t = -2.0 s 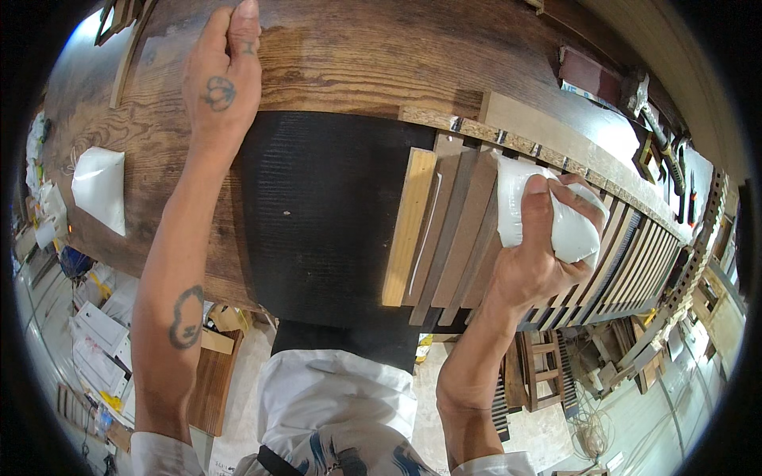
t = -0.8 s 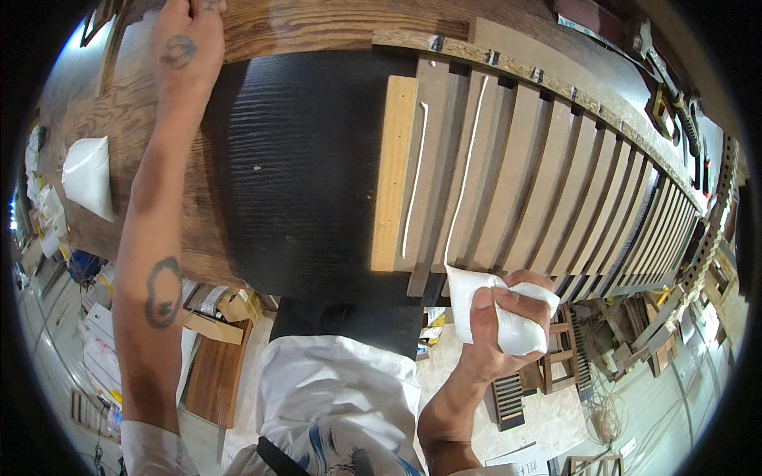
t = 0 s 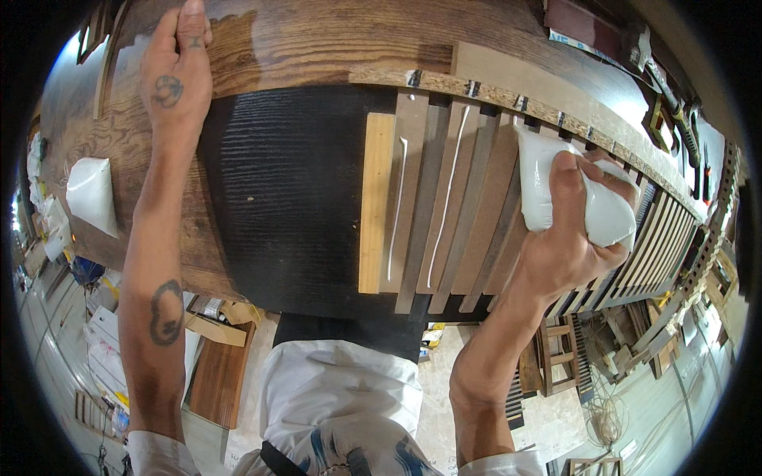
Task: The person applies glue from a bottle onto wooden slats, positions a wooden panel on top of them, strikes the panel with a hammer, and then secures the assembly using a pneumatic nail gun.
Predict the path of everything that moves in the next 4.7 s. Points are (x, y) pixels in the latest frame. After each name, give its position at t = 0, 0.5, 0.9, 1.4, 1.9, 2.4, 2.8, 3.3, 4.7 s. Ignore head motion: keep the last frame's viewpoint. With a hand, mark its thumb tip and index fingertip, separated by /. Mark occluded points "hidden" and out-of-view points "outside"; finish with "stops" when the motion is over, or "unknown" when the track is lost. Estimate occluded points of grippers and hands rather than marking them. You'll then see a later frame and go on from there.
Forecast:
white plastic glue bag: (571, 190) (542, 270) (513, 320) (588, 239) (591, 208) (563, 285) (535, 323) (614, 233) (571, 311)
left hand: (196, 9)/(198, 38) (201, 6)/(199, 38) outside/(197, 31) (199, 8)/(195, 40) (194, 8)/(195, 42) (199, 5)/(198, 37) (198, 5)/(202, 30) (267, 44)/(223, 21) (258, 36)/(216, 11)
right hand: (557, 159)/(574, 169) (527, 246)/(550, 256) (495, 301)/(517, 302) (585, 226)/(597, 225) (583, 178)/(593, 189) (555, 263)/(567, 272) (521, 307)/(537, 308) (612, 212)/(619, 217) (558, 296)/(572, 296)

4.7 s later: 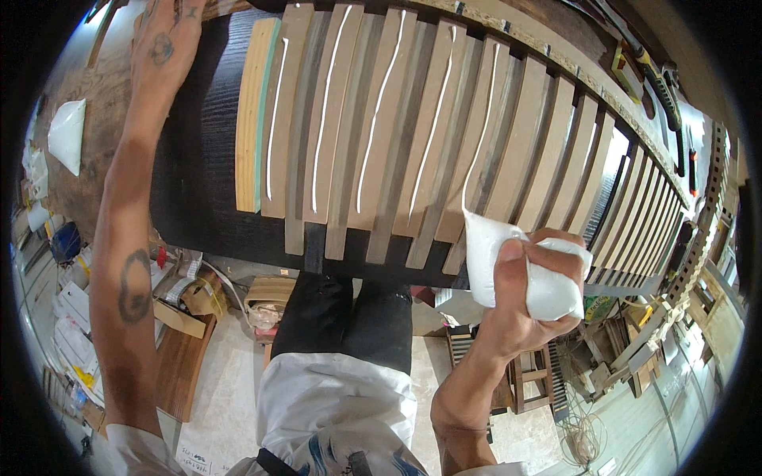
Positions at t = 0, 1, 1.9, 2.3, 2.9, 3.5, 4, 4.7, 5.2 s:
white plastic glue bag: (523, 269) (589, 140) (540, 280) (608, 200) (609, 161) (575, 253) (582, 290) (620, 175) (594, 247)
left hand: outside outside (189, 3)/outside outside outside outside outside (189, 6)/outside outside
right hand: (502, 247)/(522, 249) (577, 110)/(587, 125) (519, 262)/(537, 265) (612, 180)/(611, 188) (607, 129)/(607, 145) (573, 234)/(576, 241) (579, 276)/(587, 278) (620, 153)/(618, 164) (593, 233)/(595, 238)

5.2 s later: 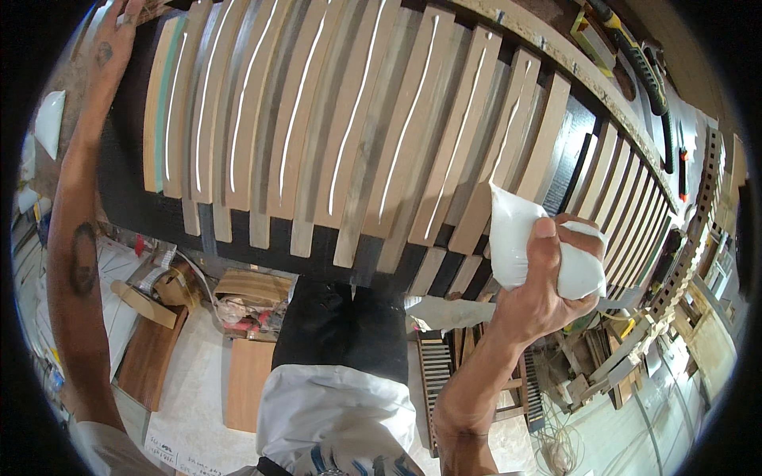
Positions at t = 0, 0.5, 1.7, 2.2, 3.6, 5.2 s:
white plastic glue bag: (543, 245) (532, 302) (587, 219) (549, 293) (618, 231) (639, 195)
right hand: (539, 226)/(547, 234) (531, 284)/(544, 285) (593, 192)/(588, 205) (542, 274)/(548, 280) (629, 207)/(618, 216) (636, 173)/(634, 187)

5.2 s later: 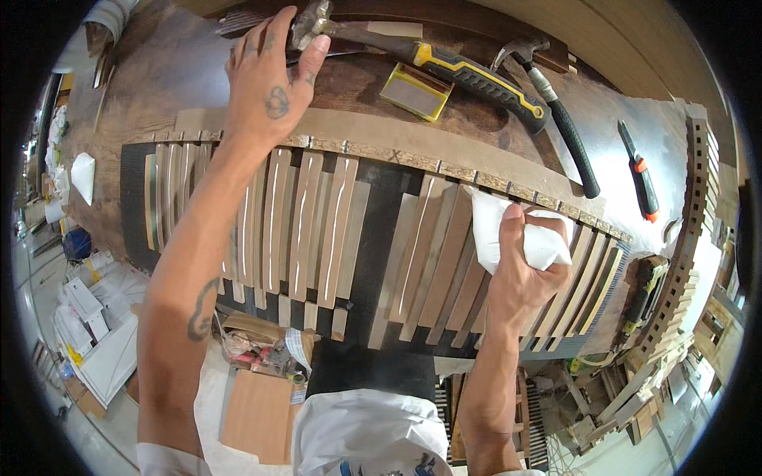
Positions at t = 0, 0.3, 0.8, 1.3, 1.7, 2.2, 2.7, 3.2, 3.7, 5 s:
white plastic glue bag: (517, 234) (517, 245) (494, 306) (475, 350) (538, 301) (543, 241) (520, 304) (500, 345) (565, 257) (517, 350)
left hand: (328, 46)/(292, 8) (329, 45)/(295, 6) (317, 35)/(285, 5) (321, 30)/outside (319, 30)/(275, 5) (319, 33)/(282, 8) (318, 33)/(277, 8) (319, 30)/(275, 5) (321, 29)/(284, 10) (325, 31)/(282, 9)
right hand: (506, 211)/(512, 226) (509, 221)/(513, 239) (485, 285)/(493, 299) (464, 334)/(475, 342) (543, 284)/(543, 291) (535, 219)/(538, 237) (511, 286)/(519, 298) (487, 333)/(498, 339) (570, 233)/(563, 248) (509, 336)/(515, 347)

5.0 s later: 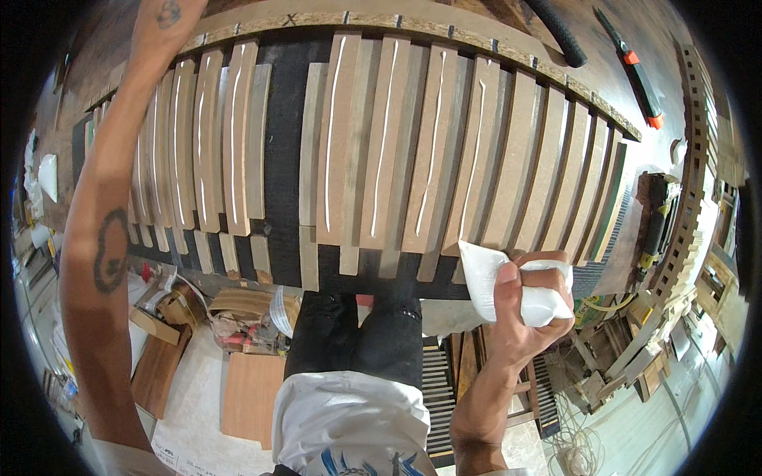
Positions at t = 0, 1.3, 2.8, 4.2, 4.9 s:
white plastic glue bag: (513, 286) (565, 215) (602, 155) (627, 176) (616, 203)
right hand: (499, 265)/(510, 281) (562, 187)/(562, 211) (599, 124)/(595, 149) (639, 146)/(625, 167) (620, 176)/(610, 197)

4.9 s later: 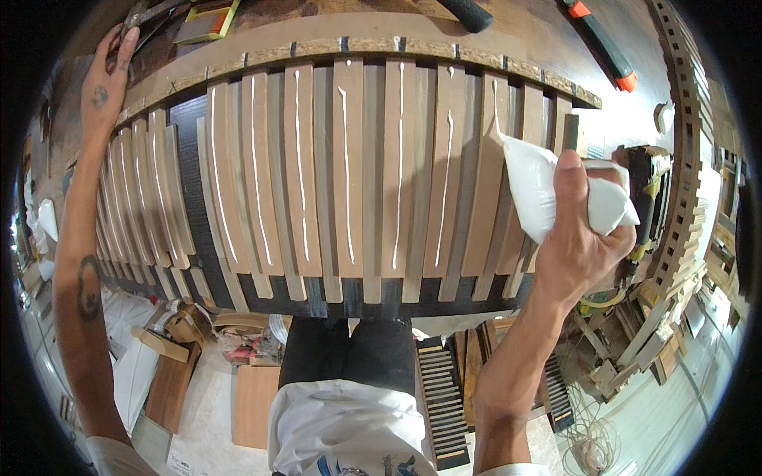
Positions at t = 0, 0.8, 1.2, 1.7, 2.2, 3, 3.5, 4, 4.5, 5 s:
white plastic glue bag: (564, 194) (532, 304) (598, 153) (595, 182) (561, 289) (614, 163) (616, 161) (607, 226) (581, 291) (613, 339)
right hand: (563, 157)/(557, 186) (532, 276)/(540, 296) (598, 112)/(594, 145) (596, 139)/(589, 169) (563, 262)/(561, 285) (622, 132)/(612, 157) (616, 128)/(613, 153) (611, 195)/(602, 218) (586, 264)/(580, 289) (644, 324)/(634, 315)

